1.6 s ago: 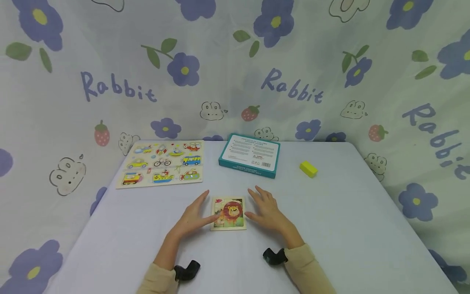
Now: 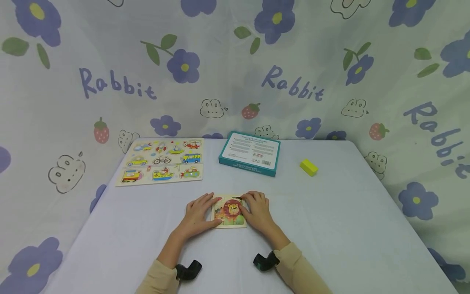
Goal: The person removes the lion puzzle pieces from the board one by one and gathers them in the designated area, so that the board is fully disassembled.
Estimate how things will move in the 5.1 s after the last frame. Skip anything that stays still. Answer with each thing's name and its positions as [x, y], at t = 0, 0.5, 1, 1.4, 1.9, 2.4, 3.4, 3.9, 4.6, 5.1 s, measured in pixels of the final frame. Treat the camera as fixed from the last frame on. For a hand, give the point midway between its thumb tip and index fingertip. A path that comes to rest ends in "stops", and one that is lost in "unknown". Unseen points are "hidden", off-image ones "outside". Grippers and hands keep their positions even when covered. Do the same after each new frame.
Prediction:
brown and red corner puzzle piece: [238, 201] [238, 201] [238, 200] [239, 198] [238, 199] [244, 198] [264, 194] [274, 192] [278, 195] [278, 195]
right hand: [236, 204] [236, 204] [236, 203] [236, 203] [236, 202] [242, 200] [264, 193] [274, 191] [277, 193] [278, 194]

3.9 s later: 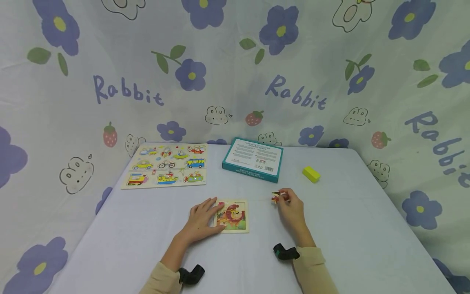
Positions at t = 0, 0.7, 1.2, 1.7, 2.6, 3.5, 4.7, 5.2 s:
right hand: [276, 196] [279, 198] [281, 199] [281, 200] [258, 202] [237, 211] [232, 211] [232, 210]

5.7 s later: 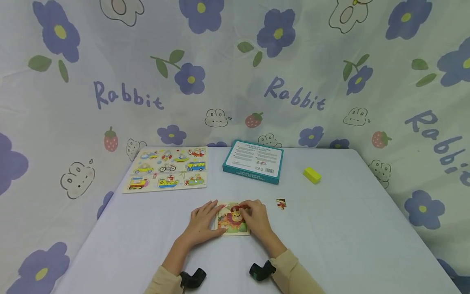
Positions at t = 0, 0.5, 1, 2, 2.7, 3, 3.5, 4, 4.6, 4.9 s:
puzzle piece with top of red mane: [234, 207] [240, 205] [247, 204] [261, 201] [266, 202] stops
right hand: [235, 210] [242, 208] [248, 206] [262, 202] [268, 203] [269, 204] [270, 203] [264, 204] [264, 202] [256, 204]

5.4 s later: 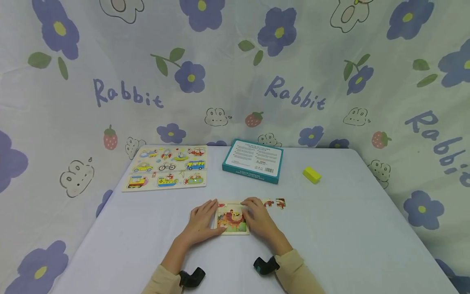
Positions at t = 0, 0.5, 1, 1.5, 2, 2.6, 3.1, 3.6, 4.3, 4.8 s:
right hand: [237, 210] [227, 215] [222, 215] [221, 215] [221, 215] [221, 213] [221, 213] [222, 212] [223, 211] [228, 209]

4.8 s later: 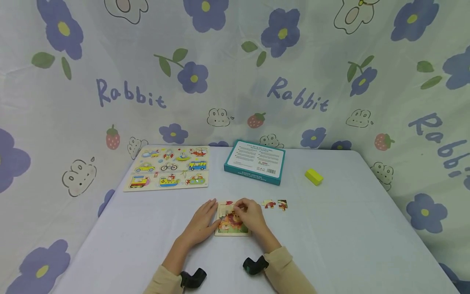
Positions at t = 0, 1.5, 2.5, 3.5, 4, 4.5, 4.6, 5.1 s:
cream corner puzzle piece with pink logo: [230, 206] [255, 202] stops
right hand: [229, 210] [255, 206] [260, 205] [253, 206] [246, 209] [242, 219] stops

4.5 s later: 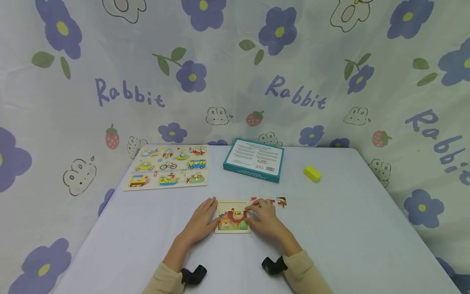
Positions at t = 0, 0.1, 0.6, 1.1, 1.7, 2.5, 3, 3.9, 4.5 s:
edge puzzle piece with lion's cheek: [242, 215] [242, 215] [242, 215] [241, 214] [241, 215] [253, 210] [265, 210] [276, 209] [282, 210]
right hand: [241, 217] [241, 218] [240, 218] [240, 218] [240, 217] [253, 209] [264, 208] [276, 208] [281, 209]

